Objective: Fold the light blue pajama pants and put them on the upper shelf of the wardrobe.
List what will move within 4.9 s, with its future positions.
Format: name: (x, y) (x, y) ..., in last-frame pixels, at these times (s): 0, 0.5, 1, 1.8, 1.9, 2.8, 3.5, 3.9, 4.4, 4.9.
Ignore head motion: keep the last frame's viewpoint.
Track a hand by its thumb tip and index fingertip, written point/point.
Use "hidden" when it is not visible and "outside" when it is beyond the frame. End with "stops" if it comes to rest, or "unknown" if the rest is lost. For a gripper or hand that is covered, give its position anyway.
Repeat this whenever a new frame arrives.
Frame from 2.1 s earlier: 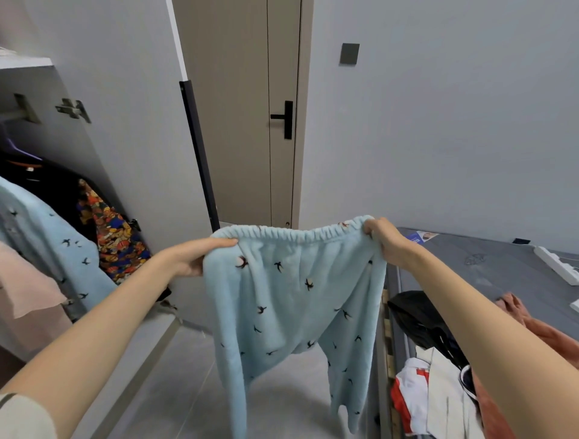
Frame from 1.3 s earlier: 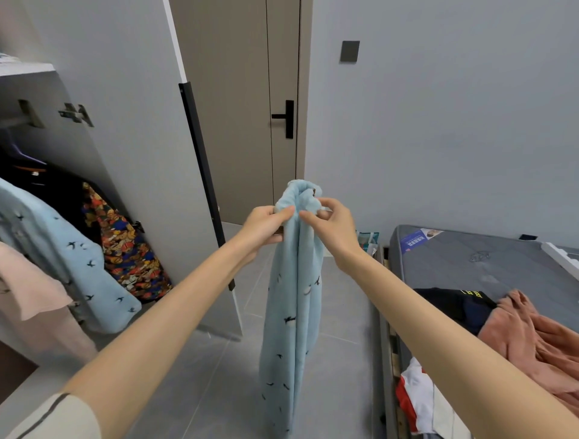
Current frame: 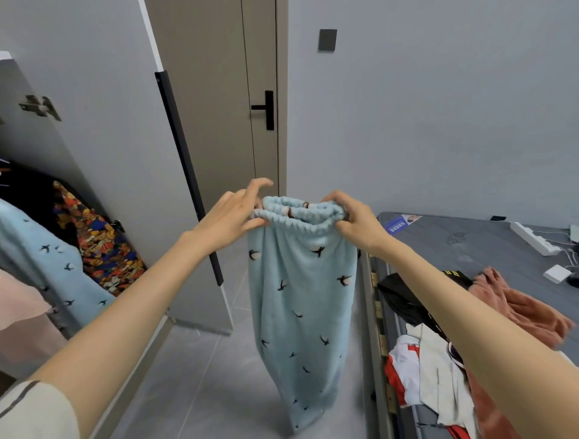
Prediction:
light blue pajama pants: (301, 299) (324, 309) (397, 343) outside outside outside outside outside outside outside
left hand: (272, 218)/(273, 190) (302, 236)/(302, 230) (406, 253)/(412, 245) outside outside outside outside outside outside outside
right hand: (343, 225)/(323, 212) (375, 250)/(372, 232) (509, 307)/(505, 287) unknown

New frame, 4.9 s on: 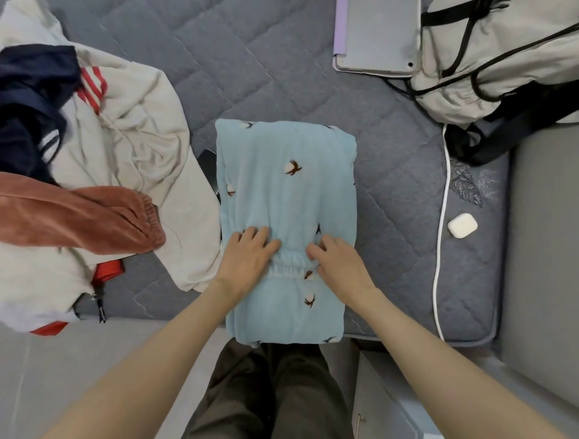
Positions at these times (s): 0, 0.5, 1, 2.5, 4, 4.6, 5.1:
light blue pajama pants: (287, 228) (287, 225) (288, 230) (282, 276) (288, 283) (235, 327) outside
left hand: (258, 263)/(268, 250) (276, 156)/(268, 136) (266, 170)/(261, 143) (240, 313)/(258, 283) (267, 274)/(243, 253) (181, 332)/(166, 309) outside
right hand: (323, 259)/(313, 250) (332, 179)/(333, 158) (323, 170)/(325, 154) (349, 316)/(334, 288) (311, 268)/(328, 253) (261, 289)/(275, 255) outside

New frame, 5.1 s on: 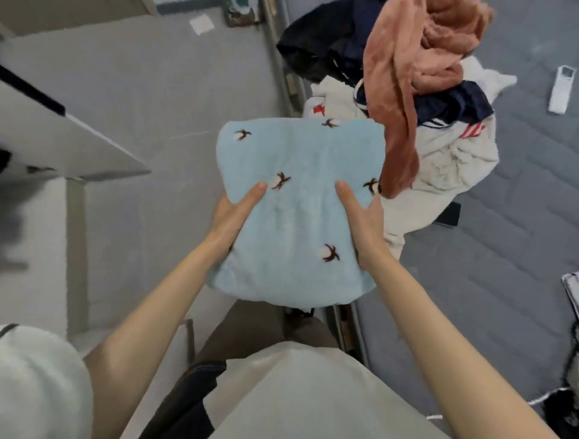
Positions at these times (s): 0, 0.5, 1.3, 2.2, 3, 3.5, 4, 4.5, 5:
light blue pajama pants: (300, 210) outside hidden hidden hidden hidden hidden hidden hidden
left hand: (265, 183)/(260, 178) outside unknown
right hand: (339, 182)/(352, 169) outside unknown

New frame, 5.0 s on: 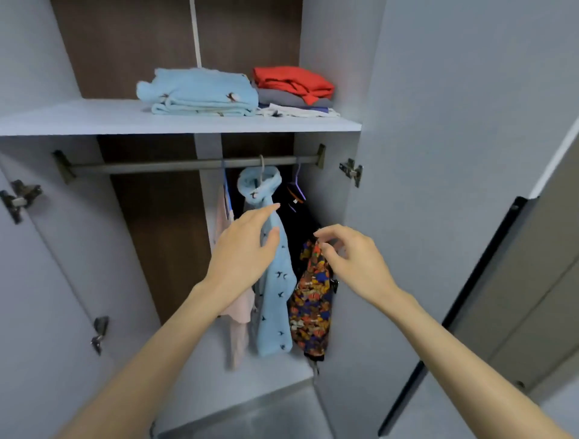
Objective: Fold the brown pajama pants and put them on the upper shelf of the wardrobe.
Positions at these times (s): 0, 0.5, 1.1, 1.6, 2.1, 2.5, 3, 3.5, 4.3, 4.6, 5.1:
left hand: (277, 225)/(278, 198) (285, 404)/(298, 369) outside unknown
right hand: (323, 243)/(313, 233) outside/(340, 425) unknown

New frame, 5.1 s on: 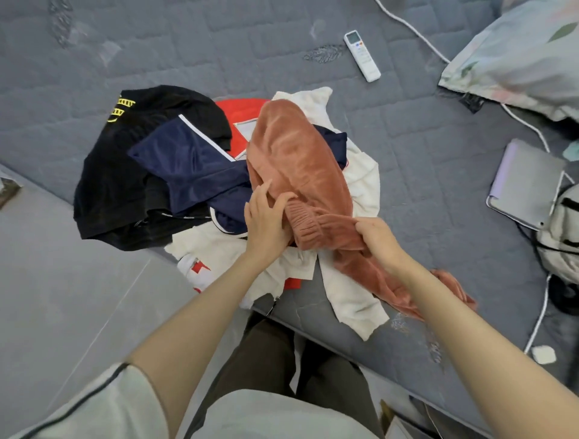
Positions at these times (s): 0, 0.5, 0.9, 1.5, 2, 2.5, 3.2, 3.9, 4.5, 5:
brown pajama pants: (308, 190) (303, 186) (303, 235) (247, 378) outside outside outside outside outside outside
left hand: (291, 216)/(291, 194) (333, 213)/(332, 208) (339, 317)/(321, 305) outside unknown
right hand: (355, 227)/(342, 240) (323, 288)/(354, 220) (391, 306)/(372, 299) outside unknown

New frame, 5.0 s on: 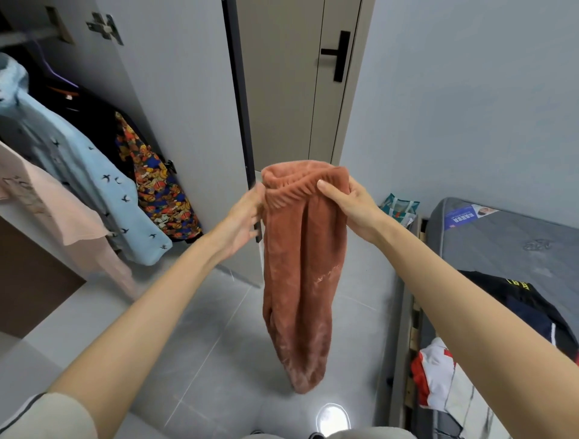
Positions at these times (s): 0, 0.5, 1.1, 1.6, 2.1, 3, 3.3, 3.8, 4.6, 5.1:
brown pajama pants: (303, 267) (316, 254) (306, 234) (298, 283) (297, 277) (348, 304) (353, 309) (338, 295) (399, 327) outside
left hand: (270, 188)/(273, 186) (300, 205)/(292, 187) (290, 237)/(289, 226) (300, 211)/(301, 215) (282, 233)/(249, 202) (321, 240)/(326, 230) (342, 264)/(350, 238) (312, 260)/(319, 249) (412, 263)/(407, 255) outside
right hand: (317, 184)/(314, 176) (328, 197)/(331, 198) (350, 137)/(343, 157) (329, 259)/(321, 257) (330, 246)/(340, 223) (387, 260)/(399, 239) (402, 265)/(411, 247) (382, 276)/(380, 262) (492, 317)/(487, 306) outside

